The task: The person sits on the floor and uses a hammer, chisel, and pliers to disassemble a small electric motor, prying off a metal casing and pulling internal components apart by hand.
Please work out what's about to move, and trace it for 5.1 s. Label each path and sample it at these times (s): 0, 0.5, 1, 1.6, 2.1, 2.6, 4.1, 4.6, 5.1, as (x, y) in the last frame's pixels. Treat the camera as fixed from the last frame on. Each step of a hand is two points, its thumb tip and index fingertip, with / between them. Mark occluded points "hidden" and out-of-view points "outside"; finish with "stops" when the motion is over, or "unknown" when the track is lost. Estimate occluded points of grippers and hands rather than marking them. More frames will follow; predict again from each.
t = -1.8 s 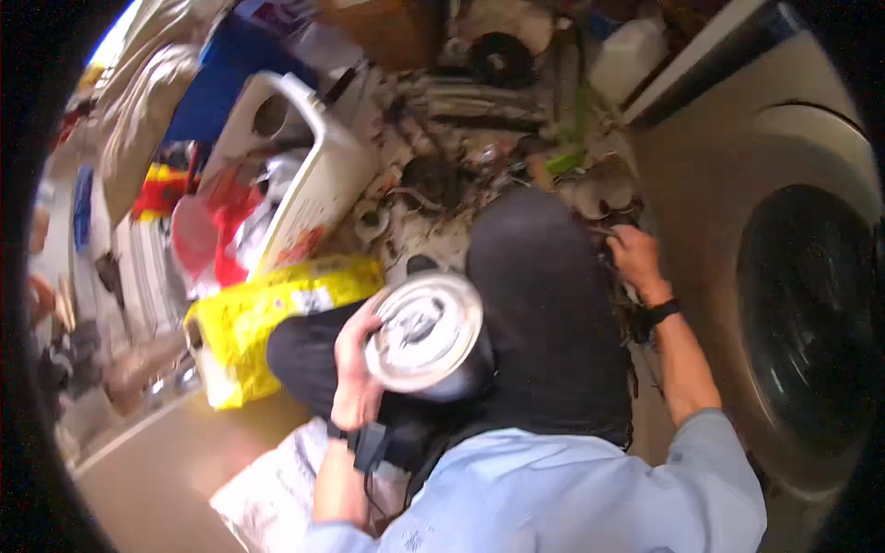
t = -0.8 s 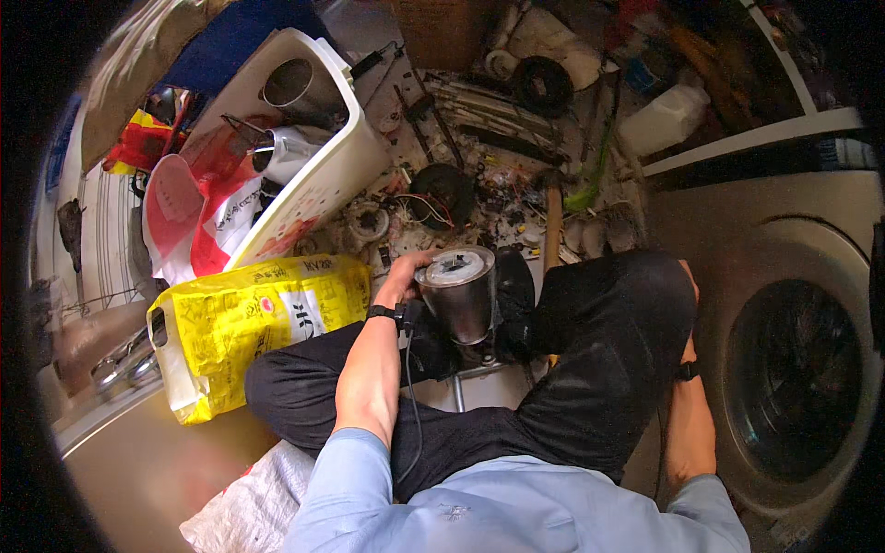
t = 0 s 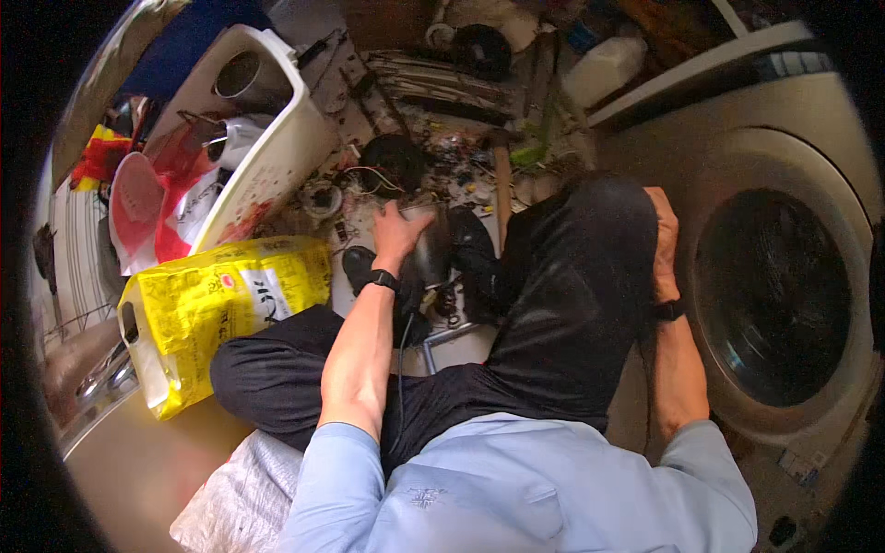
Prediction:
stainless steel kettle body: (427, 246) (432, 262) (427, 270) (423, 279) (406, 272) (415, 276) (420, 279) (416, 276) (413, 275)
reddish flat chisel: hidden (699, 227) (871, 236) (417, 197) (476, 246) (449, 212) (447, 232) (451, 224) (411, 224)
left hand: (432, 218)/(392, 201) (435, 247)/(395, 225) (426, 261)/(397, 254) (388, 262)/(375, 251) (462, 257)/(463, 245) (406, 268)/(398, 284) (432, 274)/(391, 277) stops
right hand: (633, 204)/(633, 193) (705, 221)/(705, 220) unknown

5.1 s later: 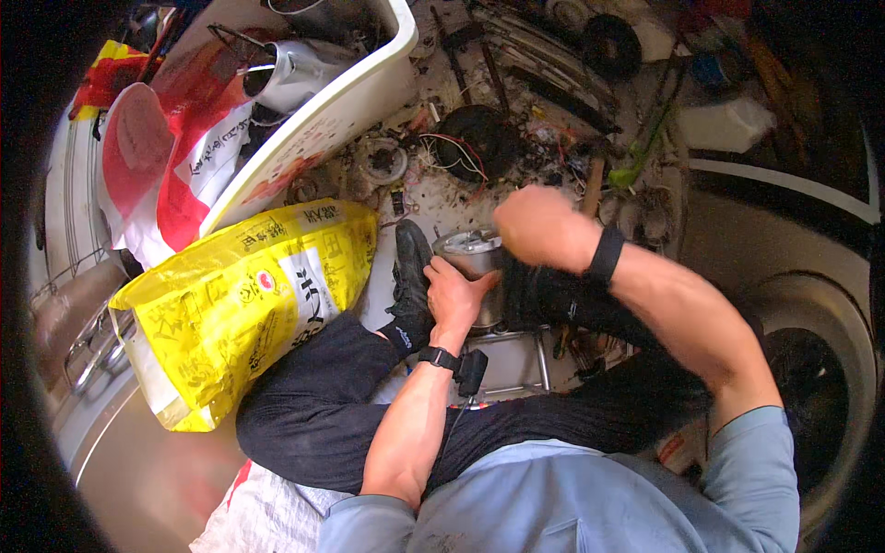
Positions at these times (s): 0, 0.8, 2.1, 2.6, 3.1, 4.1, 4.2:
reddish flat chisel: (498, 234) (507, 255) (490, 235) (507, 233) (508, 233) (537, 235) (533, 228)
right hand: (519, 235)/(522, 234) (526, 280)/(528, 272) (510, 226)/(513, 223) (522, 178)/(510, 202) (513, 187)/(507, 210) (590, 194)/(568, 206) (591, 187)/(567, 203)

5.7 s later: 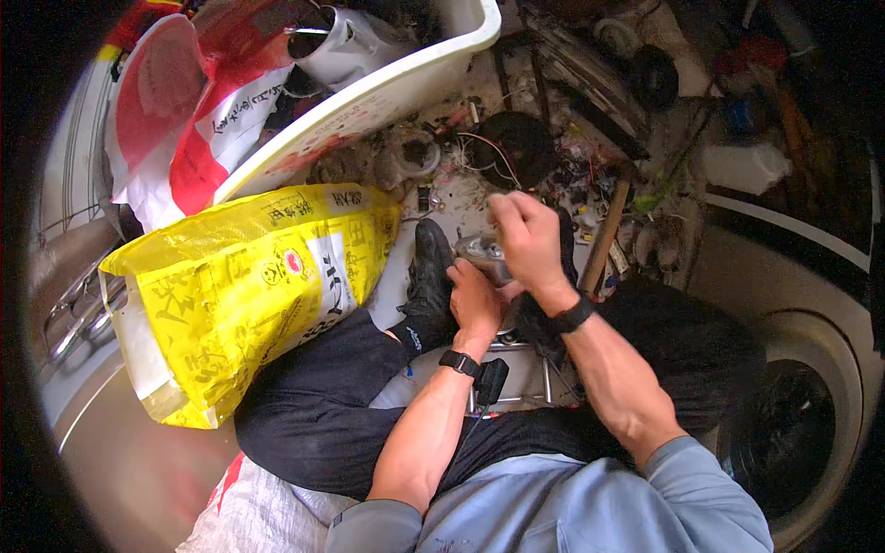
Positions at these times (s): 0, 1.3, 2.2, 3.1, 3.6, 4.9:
stainless steel kettle body: (485, 274) (489, 275) (500, 280) hidden hidden (502, 286)
reddish flat chisel: hidden (495, 240) (589, 139) hidden hidden hidden
red-handled long-nose pliers: hidden hidden hidden (578, 312) (578, 297) (729, 249)
left hand: (518, 289)/(467, 272) (518, 287)/(465, 269) (511, 287)/(459, 268) (436, 292)/(424, 280) (426, 302)/(417, 293) (458, 226)/(461, 218)
right hand: (499, 194)/(499, 218) (500, 239)/(498, 236) (601, 155)/(594, 147) (585, 373)/(587, 367) (570, 326)/(583, 308) (720, 273)/(712, 255)

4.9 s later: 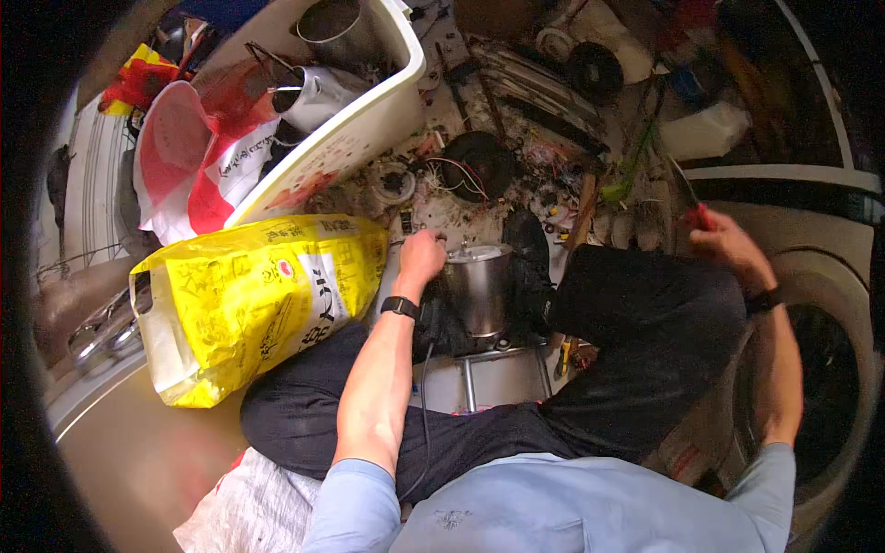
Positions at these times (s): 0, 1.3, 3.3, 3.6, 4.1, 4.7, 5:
stainless steel kettle body: (480, 288) (473, 287) (481, 282) (490, 283) (484, 274) stops
red-handled long-nose pliers: (698, 210) (506, 249) (501, 263) (511, 283) (524, 261) (517, 249) (521, 257)
left hand: (437, 240)/(439, 234) (443, 228)/(452, 217) (498, 294)/(449, 277) (499, 310)/(452, 278) (466, 292)/(448, 258) (489, 310)/(456, 241) (491, 300)/(453, 246)
right hand: (691, 235)/(681, 221) (532, 247)/(533, 246) (511, 285)/(532, 282) (501, 306)/(518, 311) (549, 273)/(547, 264) (527, 239)/(531, 231) (555, 273)/(554, 266)

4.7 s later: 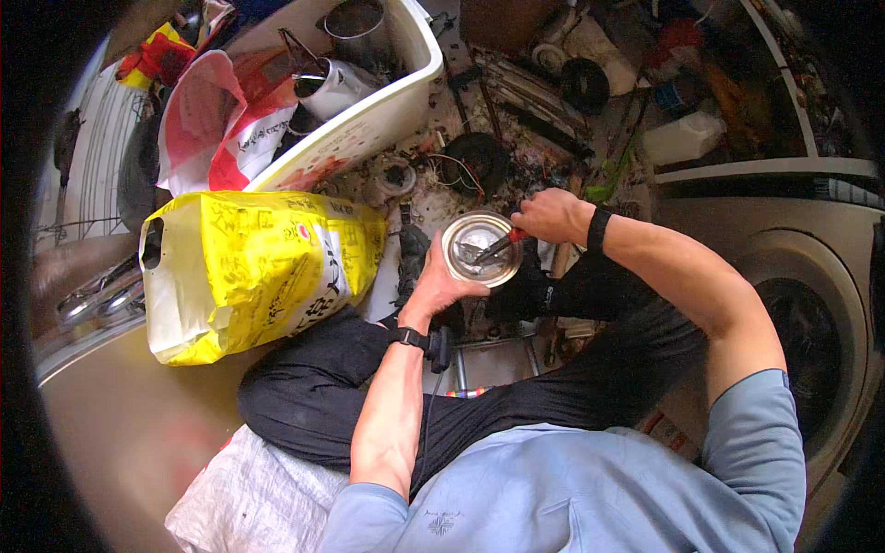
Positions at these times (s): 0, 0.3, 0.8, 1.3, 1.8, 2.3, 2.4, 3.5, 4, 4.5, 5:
stainless steel kettle body: (483, 257) (483, 251) (490, 246) (488, 249) (487, 256) (481, 250) (476, 249) (467, 246) (482, 236) stops
red-handled long-nose pliers: (514, 236) (518, 243) (519, 275) (518, 282) (512, 295) (511, 287) (507, 288) (538, 265) (551, 287) (540, 253) (582, 208)
small metal bracket plate: (473, 253) (477, 245) (490, 236) (485, 241) (482, 255) (476, 247) (472, 247) (516, 210) (495, 219) (464, 191) (523, 234)
left hand: (489, 289)/(459, 225) (490, 280)/(457, 230) (494, 274)/(467, 223) (486, 251)/(461, 218) (461, 223)/(454, 220) (455, 216)/(456, 212) (454, 217)/(453, 213) (439, 217)/(438, 214) (509, 206)/(509, 208) (480, 192)/(479, 185) (520, 241)/(539, 223)
right hand: (525, 225)/(528, 220) (550, 256)/(549, 251) (532, 297)/(538, 298) (523, 307)/(528, 312) (520, 314)/(522, 307) (510, 306)/(518, 303) (505, 310)/(514, 309) (530, 290)/(528, 298) (554, 318)/(543, 318) (549, 283)/(548, 277) (565, 232)/(545, 233)

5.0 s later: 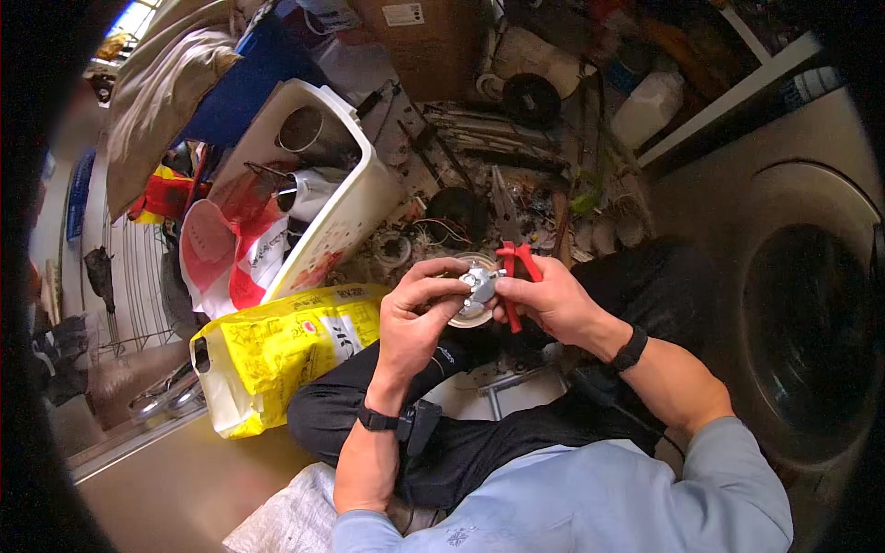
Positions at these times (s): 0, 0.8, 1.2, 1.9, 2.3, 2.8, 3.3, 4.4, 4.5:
red-handled long-nose pliers: (514, 250) (517, 258) (510, 270) (513, 267) (522, 271) (524, 263) (526, 252) (575, 213) (554, 224)
small metal bracket plate: (478, 288) (483, 295) (481, 298) (482, 303) (484, 292) (496, 302) (496, 297) hidden hidden
left hand: (459, 302)/(468, 283) (468, 306)/(466, 274) (474, 308)/(468, 282) (467, 305)/(467, 276) (474, 307)/(476, 294) (476, 311)/(482, 300) (476, 304)/(481, 294) (437, 262)/(430, 254) (433, 281)/(422, 277)
right hand: (499, 281)/(487, 284) (502, 292)/(494, 289) (497, 304)/(492, 299) (501, 301)/(494, 301) (502, 297)/(500, 281) (505, 291)/(500, 277) (511, 279)/(506, 279) (554, 234)/(551, 238) (542, 247)/(546, 254)

